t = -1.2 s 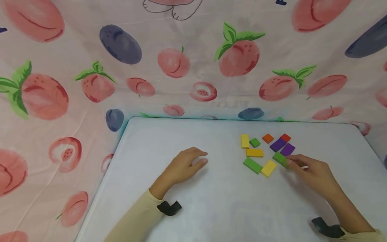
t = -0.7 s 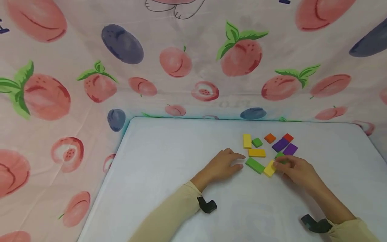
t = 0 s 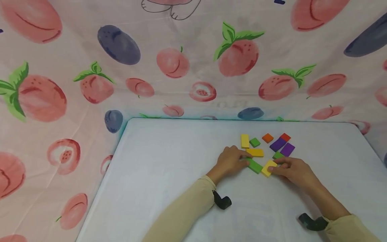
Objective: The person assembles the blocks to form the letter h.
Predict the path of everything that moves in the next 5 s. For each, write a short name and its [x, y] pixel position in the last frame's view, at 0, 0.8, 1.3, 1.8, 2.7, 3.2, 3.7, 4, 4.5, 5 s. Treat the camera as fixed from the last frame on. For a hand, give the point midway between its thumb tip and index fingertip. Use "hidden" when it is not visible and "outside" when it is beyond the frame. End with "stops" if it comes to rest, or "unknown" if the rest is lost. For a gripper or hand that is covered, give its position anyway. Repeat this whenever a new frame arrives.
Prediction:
green rectangular block: [254, 165] [240, 161] [207, 157] [199, 164] [205, 176] stops
light yellow rectangular block: [269, 168] [267, 172] [265, 173] [234, 159] [209, 155] [209, 158] stops
left hand: [252, 161] [237, 160] [208, 159] [201, 162] [205, 171] [206, 173] [205, 176] stops
right hand: [271, 165] [267, 169] [261, 172] [235, 155] [210, 151] [210, 153] [211, 156] [211, 158] stops

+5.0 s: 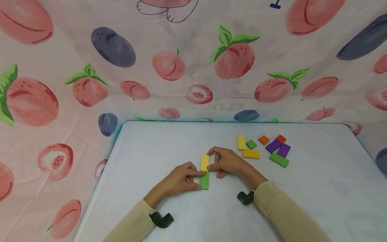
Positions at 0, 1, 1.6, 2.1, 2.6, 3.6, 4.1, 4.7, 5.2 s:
left hand: [204, 181] [204, 182] [204, 182] [204, 182] [203, 182] [208, 173] [206, 174] stops
right hand: [208, 162] [208, 164] [208, 165] [208, 165] [208, 165] [227, 159] [250, 155] [257, 154] [254, 153]

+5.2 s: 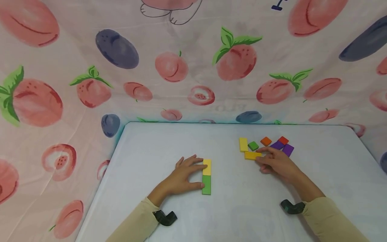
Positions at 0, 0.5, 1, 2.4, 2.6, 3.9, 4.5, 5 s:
golden yellow rectangular block: [253, 155] [253, 156] [251, 158] [249, 158] [246, 158] [215, 151] [212, 150] [209, 150]
right hand: [256, 154] [255, 155] [254, 158] [250, 158] [245, 154] [216, 146] [213, 147] [211, 147]

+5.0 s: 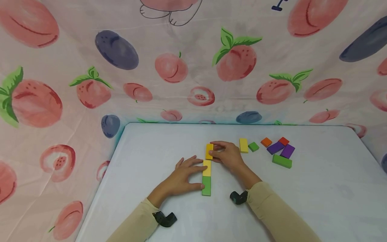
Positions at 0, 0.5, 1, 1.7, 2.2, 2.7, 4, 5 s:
right hand: [211, 148] [210, 148] [209, 150] [211, 151] [210, 152] [210, 152] [213, 147] [240, 141]

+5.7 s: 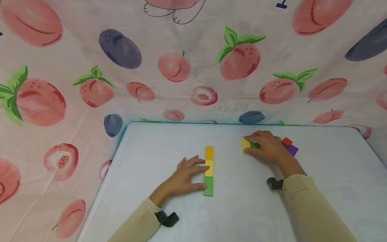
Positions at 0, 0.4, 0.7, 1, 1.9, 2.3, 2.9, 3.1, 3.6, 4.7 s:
light yellow rectangular block: [246, 145] [247, 146] [247, 145] [244, 145] [230, 142] [223, 140] [216, 136] [214, 135] [212, 137] [211, 138]
right hand: [245, 144] [246, 144] [245, 145] [242, 144] [229, 138] [224, 137] [218, 133] [216, 132] [214, 134] [214, 136]

